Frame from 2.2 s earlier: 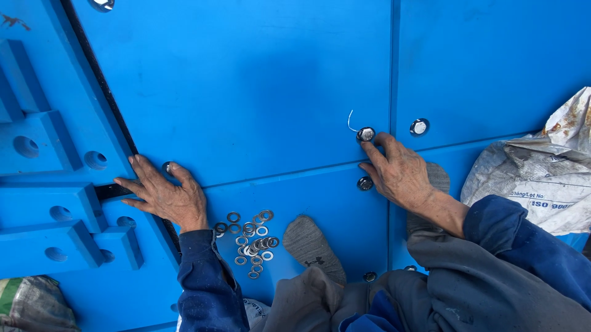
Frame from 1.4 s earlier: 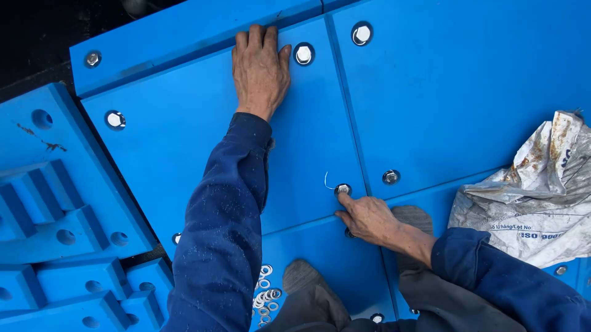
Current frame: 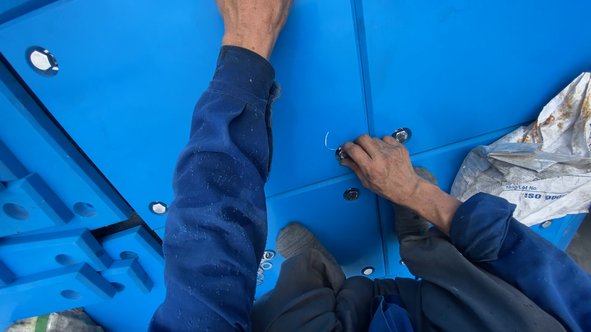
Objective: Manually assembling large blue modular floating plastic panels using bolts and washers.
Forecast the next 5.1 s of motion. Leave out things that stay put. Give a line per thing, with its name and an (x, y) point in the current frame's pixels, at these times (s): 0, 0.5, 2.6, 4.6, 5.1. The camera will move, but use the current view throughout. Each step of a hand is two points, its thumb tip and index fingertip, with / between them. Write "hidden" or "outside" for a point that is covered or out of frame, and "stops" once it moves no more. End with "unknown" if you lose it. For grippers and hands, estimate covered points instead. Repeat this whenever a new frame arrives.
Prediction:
right hand: (344, 164)/(347, 150) (354, 159)/(345, 149) (361, 158)/(358, 149) unknown

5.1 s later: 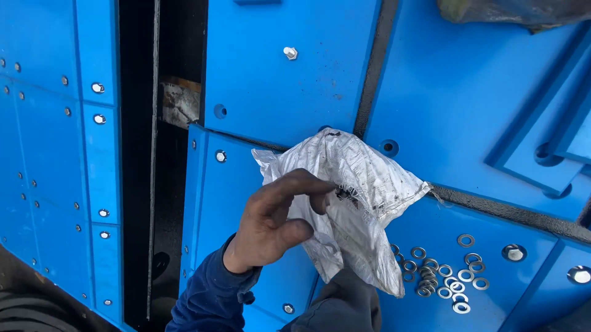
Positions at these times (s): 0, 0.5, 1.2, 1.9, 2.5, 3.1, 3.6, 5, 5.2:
left hand: (300, 235)/(323, 194) (313, 174)/(282, 154) (450, 281)/(518, 231) (521, 255)/outside outside outside outside outside outside

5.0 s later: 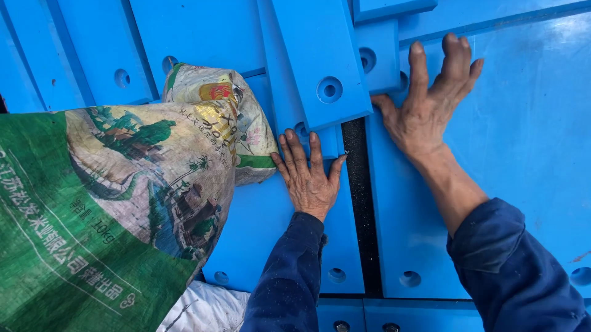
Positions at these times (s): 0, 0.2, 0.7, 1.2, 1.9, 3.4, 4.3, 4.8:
large scuffed blue panel: (513, 157) (513, 157) (513, 157) (531, 178) (548, 231) (527, 222) (513, 205) (511, 202)
long blue plastic strip: (316, 55) (316, 55) (273, 26) hidden hidden hidden hidden hidden
flat blue plastic strip: (377, 55) (356, 30) hidden hidden hidden hidden hidden hidden
left hand: (345, 160)/(318, 138) (341, 154)/(302, 133) (337, 151)/(298, 130) (314, 141)/(311, 117) (350, 184)/(359, 155) (404, 91)/(400, 55) (398, 97)/(399, 60) (397, 97)/(397, 61)
right hand: (373, 97)/(410, 52) (367, 36)/outside (320, 72)/(324, 28) (442, 200)/(464, 166) (445, 195)/(465, 156) (545, 252)/outside (536, 249)/outside (539, 248)/outside

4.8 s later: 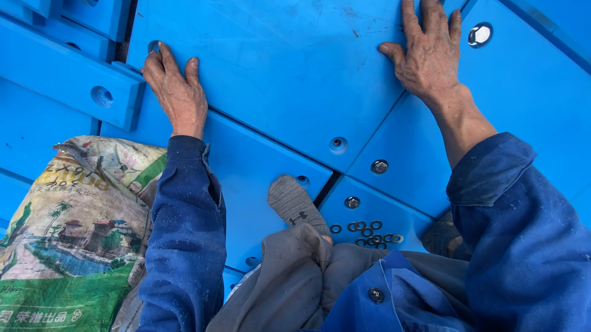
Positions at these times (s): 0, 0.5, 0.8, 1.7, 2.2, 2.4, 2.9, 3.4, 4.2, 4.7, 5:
large scuffed blue panel: (291, 51) (267, 46) stops
handful of steel washers: (371, 234) (371, 234) (371, 234) (339, 208) (367, 113) (393, 83) (398, 82) stops
steel washer: hidden hidden hidden hidden hidden hidden (323, 107) (306, 138) (313, 133) stops
steel washer: hidden hidden hidden hidden hidden hidden hidden hidden (349, 102) (365, 18) (365, 18)
left hand: (195, 60)/(162, 42) (180, 137)/(149, 125) (225, 240)/(214, 235) (252, 250)/(247, 244) (254, 243)/(251, 238) (242, 224)/(238, 218) (260, 153)/(252, 141) (262, 138)/(254, 127) (243, 98)/(228, 86) (243, 88)/(231, 77) (243, 86)/(230, 75)
right hand: (381, 47)/outside (357, 98)/(352, 77) (353, 226)/(321, 228) (349, 219)/(345, 216) (376, 136)/(361, 134) (360, 129)/(345, 121) (317, 126)/(316, 106) (308, 133)/(307, 128) (347, 104)/(357, 93) outside outside

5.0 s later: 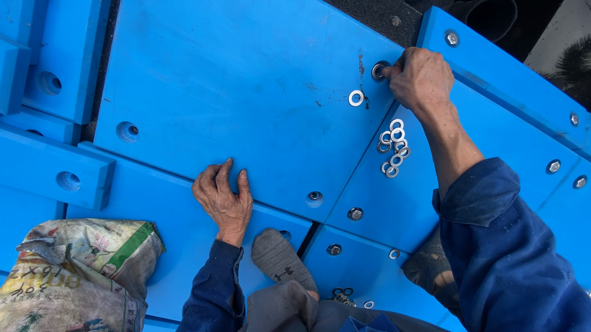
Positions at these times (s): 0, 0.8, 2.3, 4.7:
steel washer: (380, 71) (361, 83) stops
steel washer: (356, 98) (217, 145) (126, 139) (126, 139)
green printed woven sack: (81, 277) (81, 277) (81, 277) outside
left hand: (245, 172)/(231, 162) (227, 175)/(199, 161) (227, 173)/(201, 160) outside
right hand: (385, 73)/(399, 72) (203, 153)/(204, 147) (393, 145)/(404, 140) unknown

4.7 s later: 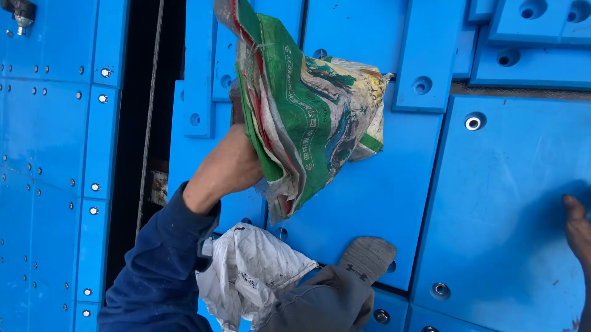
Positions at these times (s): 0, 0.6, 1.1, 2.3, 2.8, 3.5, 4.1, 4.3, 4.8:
green printed woven sack: (300, 115) (269, 116) (283, 109) (288, 112) stops
small white woven bag: (248, 275) (248, 275) (248, 275) (241, 257) (260, 252) (262, 253) (261, 246) (263, 250) (261, 278)
left hand: (266, 138)/(268, 121) (335, 108)/(333, 92) (238, 212)/(216, 195) (243, 269)/(235, 259) (255, 252)/(246, 245) (260, 251)/(248, 229) (268, 242)/(260, 224) (264, 250)/(257, 225) (260, 280)/(256, 256)

